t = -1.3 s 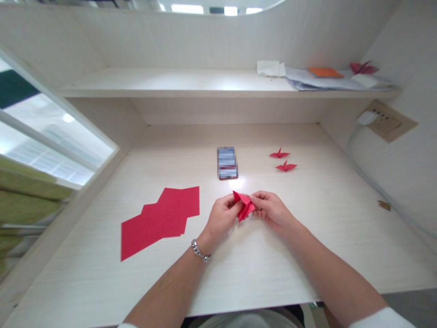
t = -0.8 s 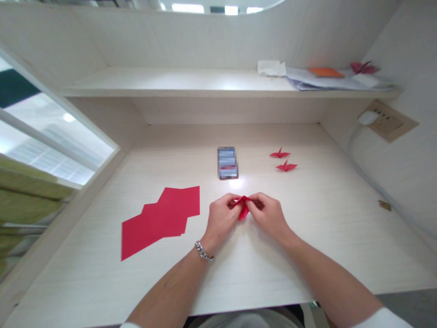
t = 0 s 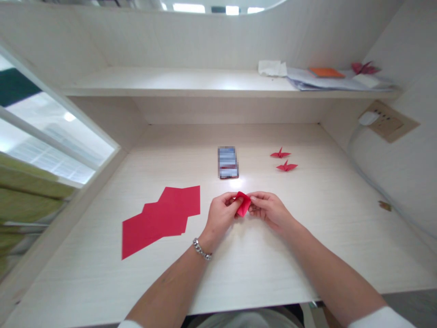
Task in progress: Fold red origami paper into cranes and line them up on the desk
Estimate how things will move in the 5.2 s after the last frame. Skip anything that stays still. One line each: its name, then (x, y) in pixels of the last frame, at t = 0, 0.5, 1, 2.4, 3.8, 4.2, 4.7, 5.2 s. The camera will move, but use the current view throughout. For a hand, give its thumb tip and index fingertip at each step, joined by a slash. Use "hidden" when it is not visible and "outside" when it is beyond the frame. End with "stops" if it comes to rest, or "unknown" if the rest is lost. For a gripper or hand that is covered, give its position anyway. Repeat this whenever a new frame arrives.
folded red origami paper: (244, 204) (243, 208) (245, 206) (245, 201) (245, 204) (247, 210) (245, 215) (246, 205)
left hand: (246, 198)/(246, 198) (245, 203)/(247, 198) (245, 202)/(248, 196) (250, 210)/(247, 193) (253, 219)/(250, 194) (251, 205)/(249, 200) (248, 204)/(247, 206) (248, 202)/(247, 196)
right hand: (251, 199)/(246, 198) (248, 204)/(245, 199) (250, 201)/(246, 200) (249, 201)/(250, 197) (250, 200)/(250, 196) (248, 205)/(247, 202) (247, 210)/(246, 213) (248, 202)/(248, 205)

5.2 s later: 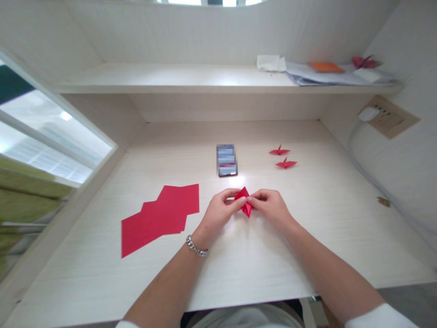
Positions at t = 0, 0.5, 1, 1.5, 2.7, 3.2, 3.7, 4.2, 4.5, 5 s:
folded red origami paper: (245, 202) (246, 201) (247, 202) (248, 202) (247, 204) (247, 206) (250, 206) (248, 217) stops
left hand: (247, 199)/(246, 193) (248, 202)/(245, 193) (248, 204)/(246, 197) (246, 203)/(246, 195) (247, 198)/(247, 198) (248, 202)/(247, 198) (248, 202)/(248, 202) (248, 204)/(248, 203) (249, 207)/(247, 207) (244, 199)/(242, 203)
right hand: (247, 200)/(248, 203) (249, 199)/(246, 195) (249, 202)/(245, 193) (248, 200)/(248, 194) (247, 201)/(242, 198) (247, 202)/(243, 199) (246, 201)/(243, 204) (243, 211)/(244, 219) (244, 216)/(246, 224) (244, 215)/(248, 224)

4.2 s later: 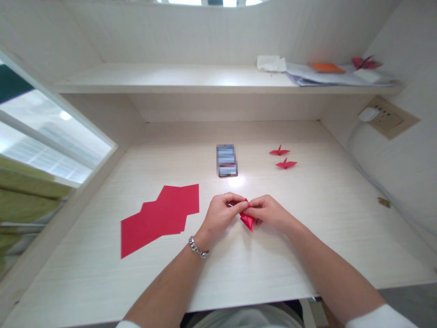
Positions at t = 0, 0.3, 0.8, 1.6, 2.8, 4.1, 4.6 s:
folded red origami paper: (248, 218) (249, 222) (248, 221) (249, 204) (251, 198) (249, 203) (246, 202)
left hand: (248, 205)/(248, 204) (248, 207)/(247, 207) (244, 199)/(242, 203) (251, 206)/(242, 202) (253, 206)/(246, 201) (247, 201)/(244, 197) (243, 201)/(240, 199)
right hand: (243, 211)/(244, 219) (244, 216)/(246, 224) (244, 216)/(248, 224) (248, 200)/(245, 198) (252, 195)/(250, 193) (247, 200)/(246, 199) (248, 202)/(245, 197)

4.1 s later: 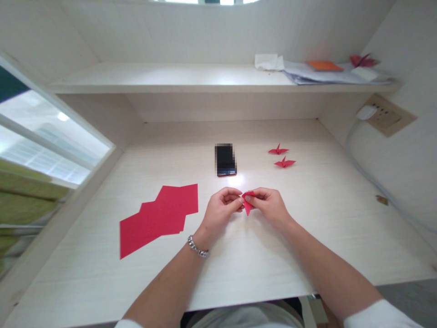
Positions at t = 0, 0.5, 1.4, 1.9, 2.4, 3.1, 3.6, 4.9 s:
folded red origami paper: (248, 202) (245, 201) (245, 204) (247, 198) (249, 206) (246, 205) (246, 201) (245, 192)
left hand: (246, 200)/(243, 196) (242, 200)/(239, 198) (245, 200)/(239, 194) (253, 208)/(248, 208) (249, 206)/(249, 212) (244, 198)/(243, 202) (248, 201)/(245, 205) (250, 205)/(247, 200)

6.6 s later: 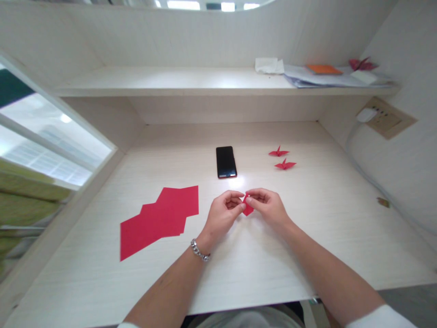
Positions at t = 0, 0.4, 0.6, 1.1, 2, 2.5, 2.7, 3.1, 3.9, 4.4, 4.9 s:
left hand: (247, 205)/(244, 197) (248, 203)/(247, 204) (249, 206)/(248, 207) (247, 203)/(245, 204) (248, 202)/(246, 202) (254, 211)/(249, 206) (251, 204)/(249, 207) (243, 195)/(246, 199) (245, 196)/(247, 200) stops

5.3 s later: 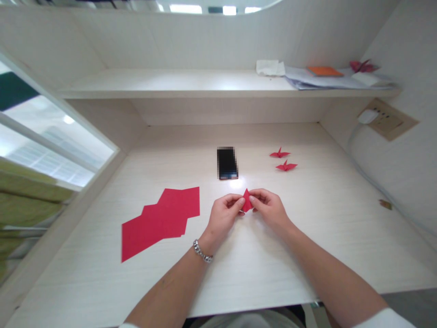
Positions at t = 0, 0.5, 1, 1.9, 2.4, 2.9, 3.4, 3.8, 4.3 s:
folded red origami paper: (247, 201) (247, 199) (246, 196) (246, 201) (245, 202) (244, 192) (246, 196) stops
left hand: (247, 200)/(248, 200) (249, 202)/(246, 193) (247, 201)/(243, 191) (244, 203)/(241, 198) (247, 203)/(236, 196) (246, 200)/(248, 197) (245, 200)/(241, 197) (245, 200)/(240, 193) (243, 200)/(240, 193)

